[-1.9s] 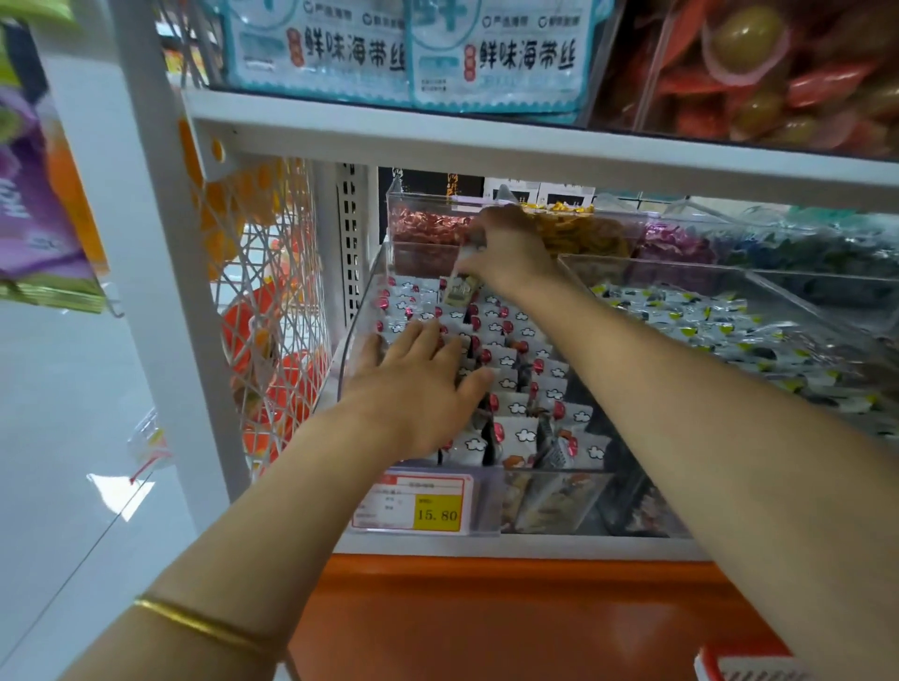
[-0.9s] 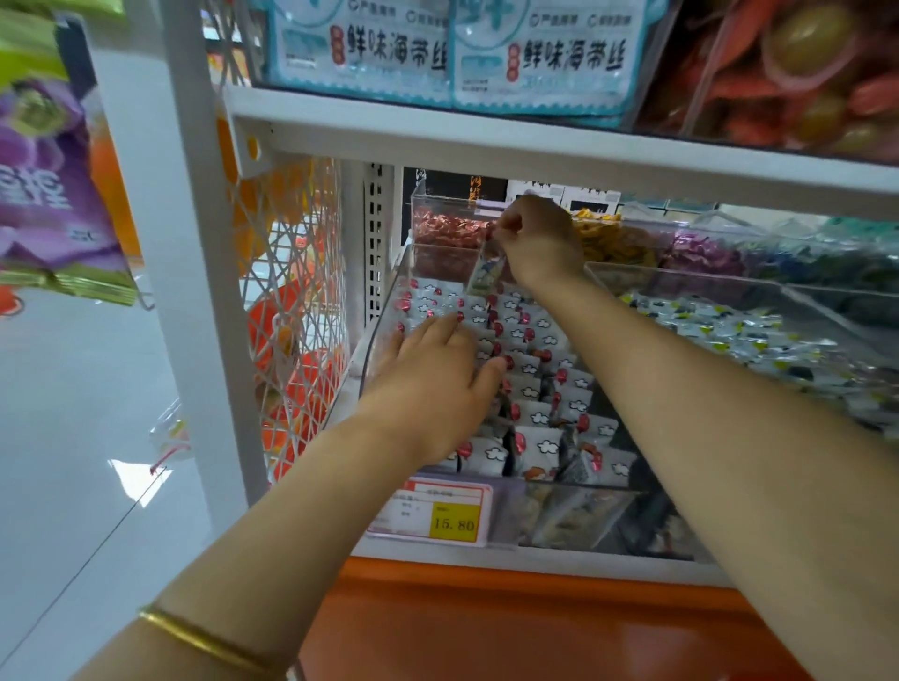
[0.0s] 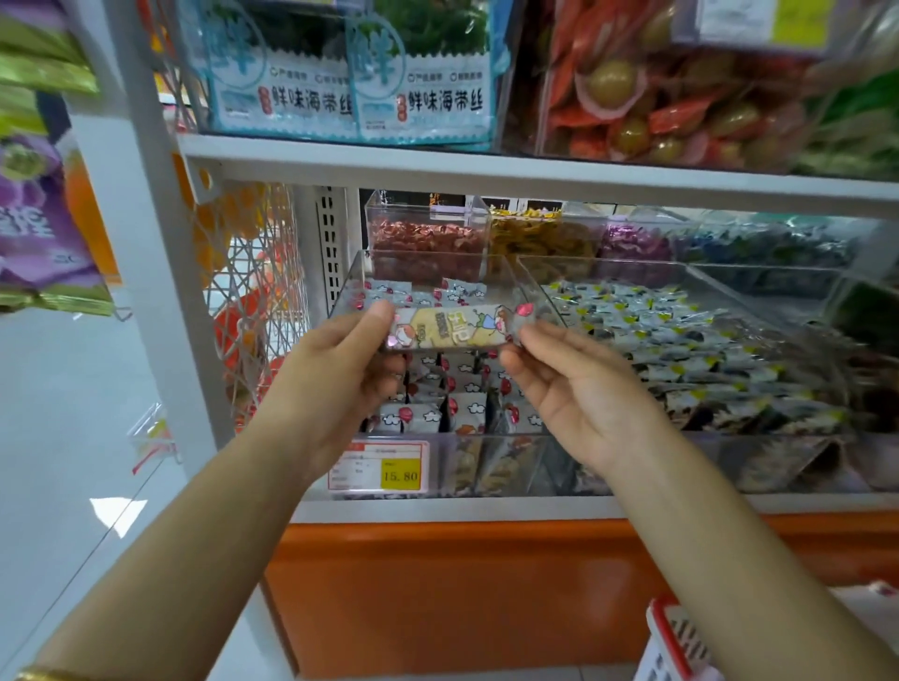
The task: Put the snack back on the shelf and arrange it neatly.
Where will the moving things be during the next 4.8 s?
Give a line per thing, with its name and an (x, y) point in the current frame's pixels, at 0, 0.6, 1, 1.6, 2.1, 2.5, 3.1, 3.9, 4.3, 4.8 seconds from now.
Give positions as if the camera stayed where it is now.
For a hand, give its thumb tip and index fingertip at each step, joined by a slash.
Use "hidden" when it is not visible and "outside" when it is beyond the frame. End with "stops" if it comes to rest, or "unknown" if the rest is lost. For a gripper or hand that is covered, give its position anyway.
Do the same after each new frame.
cartoon-printed snack packet: (452, 326) (455, 327) (473, 331) (468, 348) (462, 360) (440, 337) (450, 257) (451, 283) (473, 297) (473, 297)
left hand: (387, 302)/(404, 335) (386, 326)/(400, 322) (420, 333)/(435, 320) (425, 349)/(439, 299) (430, 332)/(424, 350) (393, 289)/(412, 317) (455, 362)/(437, 320) (440, 349)/(433, 313) (431, 396)/(431, 344) (428, 393)/(431, 342)
right hand: (519, 333)/(512, 323) (525, 336)/(525, 320) (538, 336)/(533, 324) (511, 330)/(502, 310) (492, 323)/(482, 342) (460, 351)/(470, 290) (460, 233)/(478, 222) (443, 252)/(438, 248) (482, 339)/(464, 336) (460, 382)/(466, 385)

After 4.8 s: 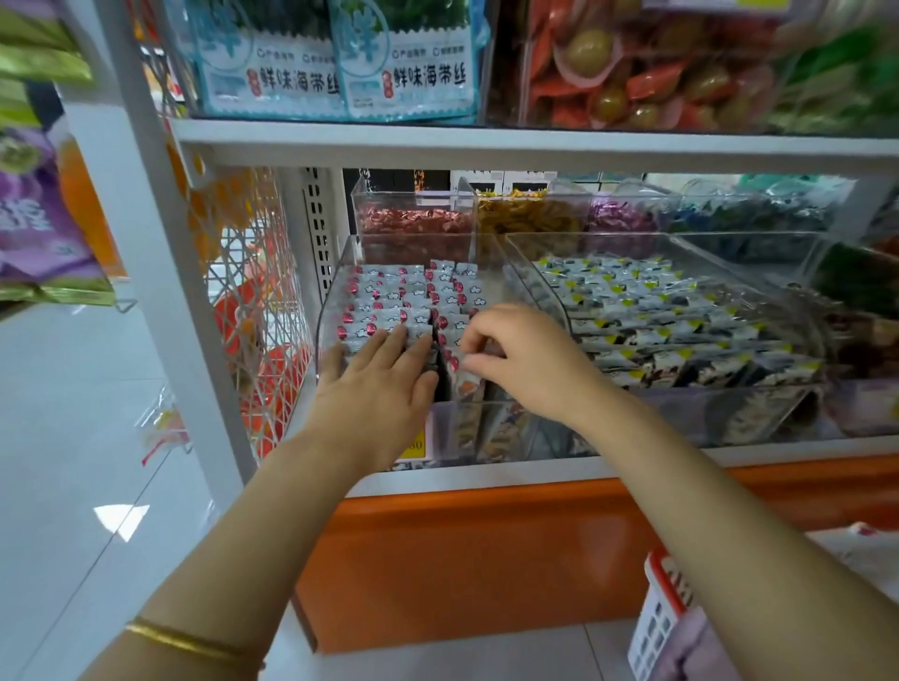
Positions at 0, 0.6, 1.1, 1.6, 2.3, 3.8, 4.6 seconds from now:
cartoon-printed snack packet: (469, 393) (490, 297) (481, 295) (497, 318) (479, 323) (474, 302) (471, 366)
left hand: (427, 365)/(426, 318) (432, 298)/(448, 331) (408, 294)/(423, 354) (439, 338)/(455, 331) (441, 318)/(448, 289) (433, 311)/(438, 307) (422, 366)/(436, 330)
right hand: (456, 353)/(462, 355) (557, 281)/(541, 285) (539, 307)/(537, 296) (563, 277)/(548, 282) (509, 319)/(506, 301) (525, 307)/(519, 274) (452, 357)/(470, 317)

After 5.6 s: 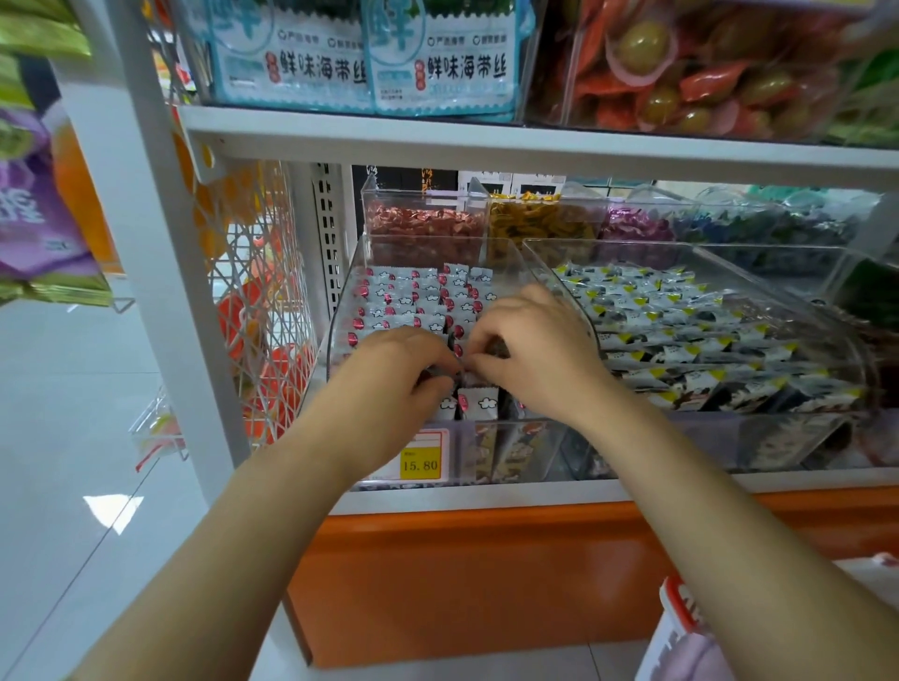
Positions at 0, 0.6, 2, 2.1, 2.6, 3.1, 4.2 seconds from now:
cartoon-printed snack packet: (475, 376) (505, 319) (482, 305) (482, 311) (489, 329) (499, 352) (547, 304)
left hand: (447, 366)/(464, 357) (443, 322)/(453, 324) (410, 306)/(425, 306) (407, 300)/(417, 323) (436, 311)/(453, 295) (458, 336)/(469, 328) (480, 346)/(465, 308)
right hand: (456, 351)/(461, 354) (580, 278)/(569, 284) (557, 311)/(552, 311) (549, 319)/(553, 307) (532, 325)/(521, 300) (535, 318)/(531, 331) (574, 297)/(592, 271)

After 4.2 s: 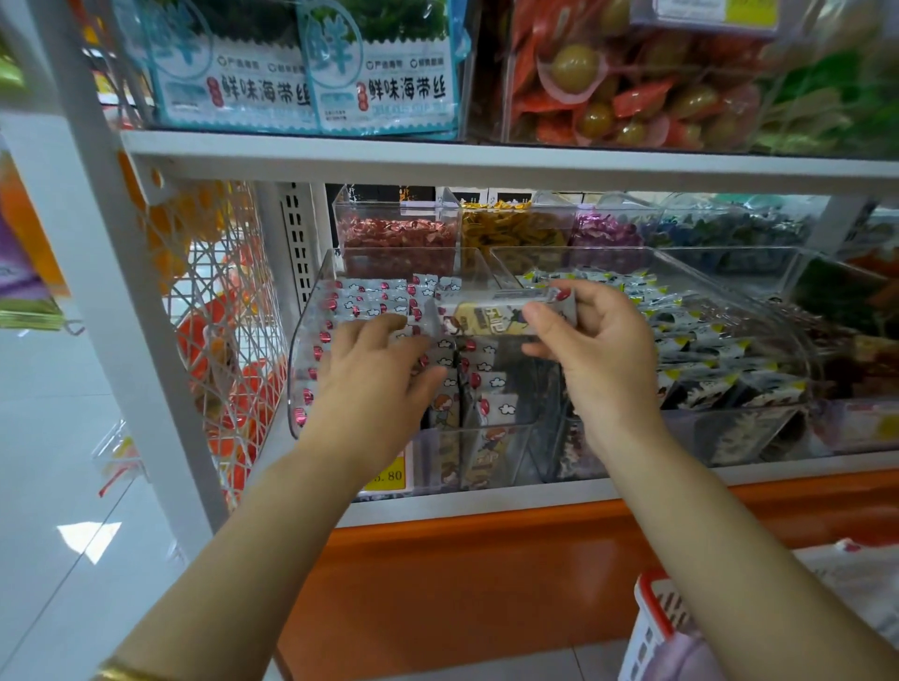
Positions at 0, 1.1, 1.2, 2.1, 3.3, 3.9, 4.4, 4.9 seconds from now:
cartoon-printed snack packet: (503, 313) (443, 392) hidden hidden hidden hidden hidden hidden
cartoon-printed snack packet: hidden hidden hidden (447, 325) (449, 309) (453, 318) (456, 345) (445, 365)
left hand: (441, 356)/(427, 319) (427, 397)/(434, 391) (418, 390)/(422, 382) (396, 345)/(388, 295) (394, 325)/(385, 334) (389, 325)/(383, 328) (412, 336)/(420, 309) (405, 328)/(389, 358)
right hand: (528, 305)/(545, 279) (433, 371)/(422, 370) (447, 366)/(418, 371) (459, 275)/(459, 282) (519, 308)/(512, 304) (500, 323)/(492, 293) (488, 324)/(487, 327) (473, 329)/(471, 340)

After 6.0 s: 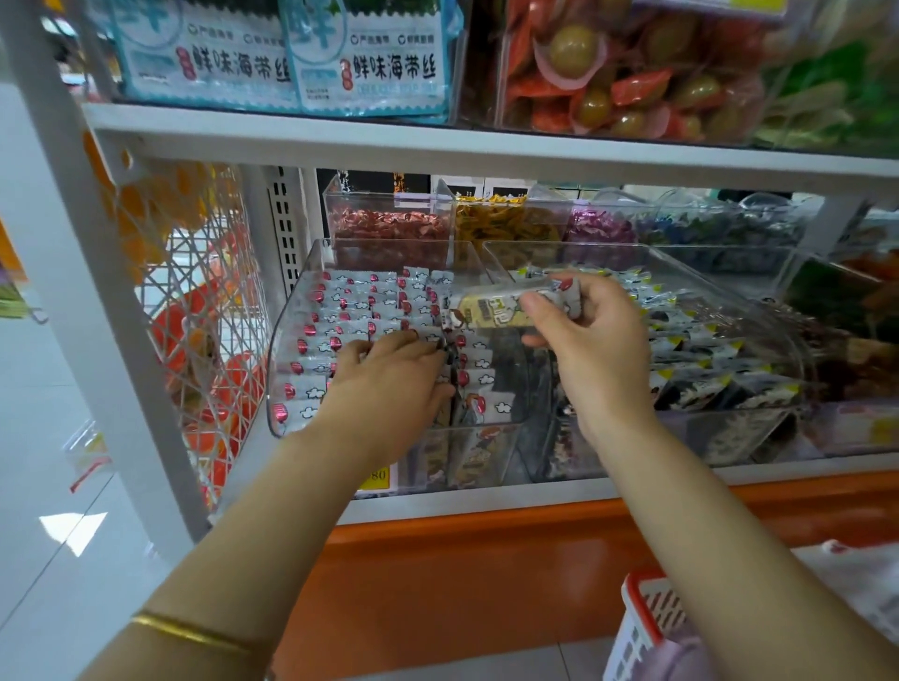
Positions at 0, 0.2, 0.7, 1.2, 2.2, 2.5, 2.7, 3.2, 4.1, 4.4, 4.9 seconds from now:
cartoon-printed snack packet: (508, 306) (500, 308) (439, 339) hidden hidden hidden hidden hidden hidden hidden hidden
cartoon-printed snack packet: hidden hidden hidden (422, 331) (421, 303) (418, 306) (434, 304) (441, 327) (437, 361) (450, 356) (443, 350)
left hand: (453, 372)/(451, 340) (444, 377)/(445, 367) (423, 396)/(436, 393) (392, 364)/(399, 355) (343, 281)/(370, 310) (345, 286)/(361, 292) (360, 308)/(367, 320) (388, 307)/(384, 302) (396, 331)/(394, 362) (421, 354)/(422, 334) (391, 337)/(413, 313)
right hand: (529, 290)/(541, 287) (513, 290)/(529, 280) (423, 341)/(427, 315) (432, 307)/(415, 305) (487, 314)/(480, 304) (492, 316)/(488, 309) (504, 313)/(503, 304) (500, 327)/(486, 297) (469, 320)/(460, 334) (483, 305)/(492, 348) (488, 315)/(476, 341)

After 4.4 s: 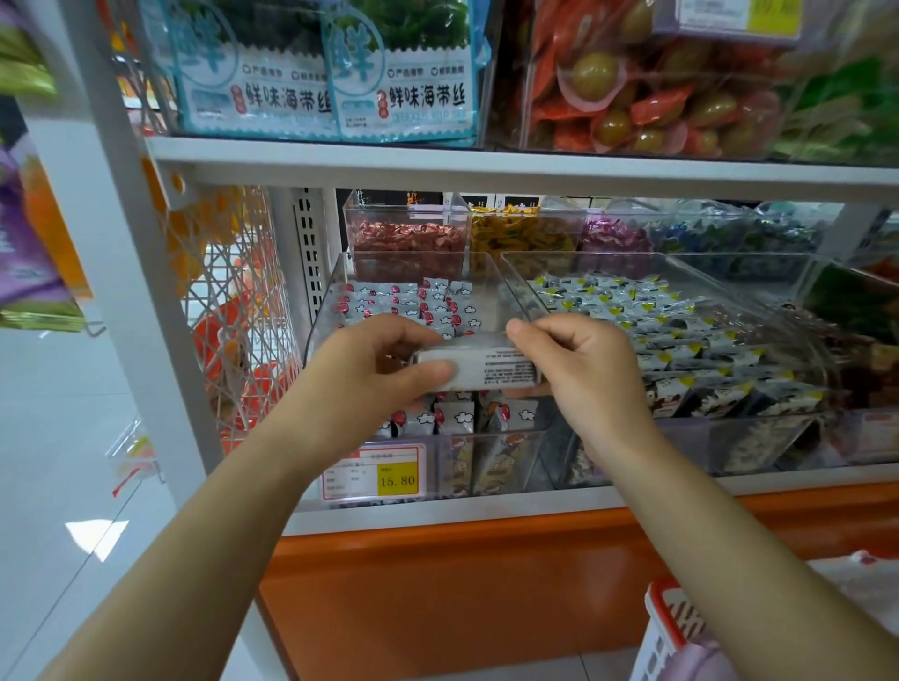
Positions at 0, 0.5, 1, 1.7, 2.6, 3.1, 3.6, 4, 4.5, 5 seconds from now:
cartoon-printed snack packet: (476, 365) (470, 359) (468, 313) (455, 324) hidden hidden hidden hidden hidden hidden
cartoon-printed snack packet: hidden hidden hidden hidden (446, 337) (452, 322) (467, 297) (464, 322) (451, 318) (479, 314)
left hand: (449, 363)/(449, 345) (420, 347)/(441, 324) (423, 311)/(444, 314) (459, 376)/(450, 349) (426, 369)/(408, 333) (416, 352)/(408, 312) (397, 335)/(391, 292) (392, 310)/(416, 324) (367, 304)/(387, 343) (424, 344)/(430, 334)
right hand: (507, 316)/(515, 357) (513, 326)/(501, 350) (489, 315)/(494, 272) (435, 331)/(448, 301) (433, 324)/(434, 321) (447, 287)/(449, 292) (501, 251)/(501, 262) (526, 303)/(520, 308) (515, 332)/(505, 310) (545, 321)/(544, 309)

